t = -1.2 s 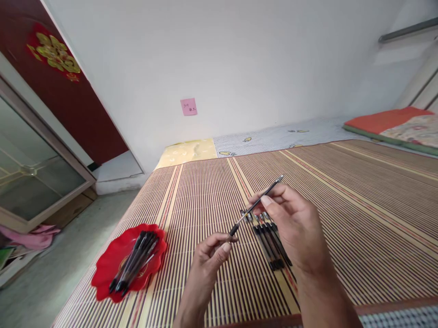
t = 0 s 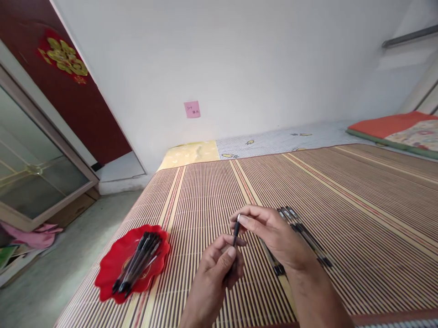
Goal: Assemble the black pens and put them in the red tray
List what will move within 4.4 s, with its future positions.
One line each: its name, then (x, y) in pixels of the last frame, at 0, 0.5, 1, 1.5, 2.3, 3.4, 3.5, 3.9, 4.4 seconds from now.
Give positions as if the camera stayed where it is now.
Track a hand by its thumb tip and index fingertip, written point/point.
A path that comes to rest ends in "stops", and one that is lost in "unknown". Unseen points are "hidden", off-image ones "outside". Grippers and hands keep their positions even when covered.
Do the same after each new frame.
black pen barrel: (234, 242) (233, 249) (232, 247) (233, 247) (234, 246) (211, 231) (211, 231) (212, 234) (220, 246)
left hand: (236, 243)/(242, 244) (238, 248)/(233, 249) (238, 245)/(233, 248) (236, 244)/(232, 245) (239, 243)/(236, 247) (213, 232)/(210, 233) (215, 233)/(211, 233) (213, 230)/(214, 227) (223, 233)/(225, 240)
right hand: (237, 216)/(230, 222) (233, 223)/(233, 225) (232, 218)/(232, 219) (235, 213)/(228, 217) (234, 216)/(234, 219) (255, 220)/(249, 222) (252, 224)/(247, 227) (244, 231)/(238, 226) (228, 211)/(219, 213)

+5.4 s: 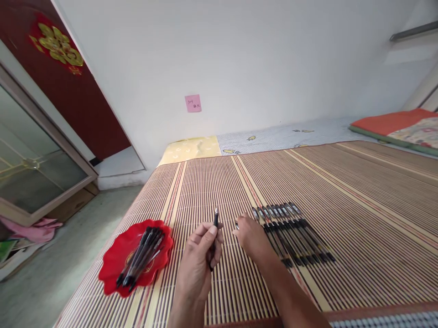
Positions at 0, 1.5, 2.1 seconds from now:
black pen barrel: (214, 237) (232, 242) (220, 240)
clear and black pen cap: (237, 226) (238, 221) (223, 220)
left hand: (218, 225)/(218, 230) (241, 236)/(235, 232) (226, 234)/(223, 233)
right hand: (238, 230)/(237, 227) (240, 212)/(239, 213) (230, 215)/(227, 209)

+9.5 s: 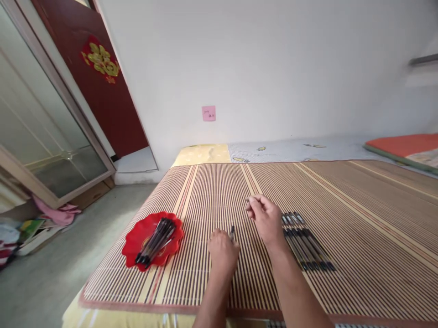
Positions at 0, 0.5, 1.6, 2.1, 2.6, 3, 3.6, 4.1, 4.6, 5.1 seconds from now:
black pen barrel: (232, 235) (230, 224) (234, 222) (236, 230) (239, 230) (240, 230) (241, 229) (237, 232) (237, 232) (238, 237)
pen ink refill: hidden (233, 216) (248, 214) (273, 198) (274, 199) (275, 200) (273, 201) (251, 209) hidden hidden
left hand: (229, 242)/(228, 239) (236, 217)/(232, 227) (243, 220)/(242, 226) (240, 220)/(248, 230) (243, 222)/(248, 231) (244, 224)/(248, 233) (245, 226)/(246, 232) (241, 221)/(250, 232) stops
right hand: (249, 197)/(246, 202) (233, 211)/(234, 217) (253, 200)/(248, 202) (293, 188)/(287, 190) (291, 188)/(285, 189) (291, 188)/(285, 188) (289, 188)/(282, 187) (256, 204)/(249, 203) (252, 204)/(243, 201) (245, 211)/(240, 214)

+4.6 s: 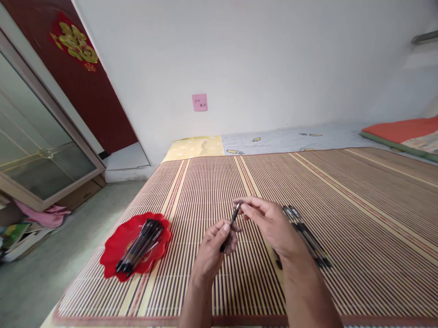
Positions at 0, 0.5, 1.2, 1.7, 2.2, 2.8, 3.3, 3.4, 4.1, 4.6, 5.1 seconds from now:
black pen barrel: (229, 230) (229, 235) (228, 229) (226, 220) (236, 229) (237, 234) stops
left hand: (229, 222)/(239, 231) (232, 225)/(238, 233) (227, 224)/(233, 233) (227, 219)/(229, 226) (237, 223)/(241, 217) (238, 226)/(244, 223) stops
right hand: (241, 204)/(232, 200) (233, 212)/(229, 215) (226, 215)/(223, 220) (221, 210)/(226, 222) (240, 201)/(234, 204) (239, 205)/(240, 209) (239, 205)/(238, 208) stops

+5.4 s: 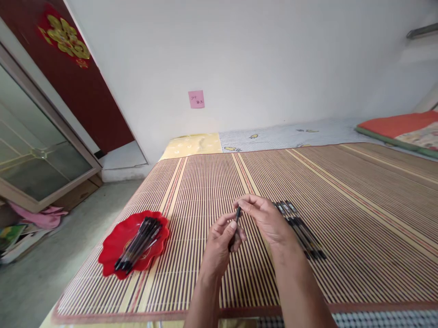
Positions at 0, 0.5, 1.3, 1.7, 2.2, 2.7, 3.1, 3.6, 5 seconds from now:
black pen barrel: (234, 228) (229, 219) (221, 222) (220, 224) (221, 223) (231, 221) (233, 220) (229, 225) (139, 225)
clear and black pen cap: hidden hidden hidden (240, 211) (237, 217) (246, 194) (247, 195) (234, 208) (144, 212)
left hand: (237, 220)/(240, 215) (233, 217)/(232, 210) (221, 214)/(222, 211) (221, 214)/(221, 210) (223, 214)/(223, 211) (233, 218)/(235, 216) (235, 219)/(238, 217) (231, 218)/(234, 217) (139, 227)/(141, 225)
right hand: (238, 201)/(236, 206) (249, 191)/(241, 194) (251, 212)/(248, 211) (241, 215)/(239, 213) (236, 218)/(233, 215) (246, 191)/(249, 190) (247, 191)/(249, 189) (233, 201)/(235, 202) (244, 192)/(243, 194)

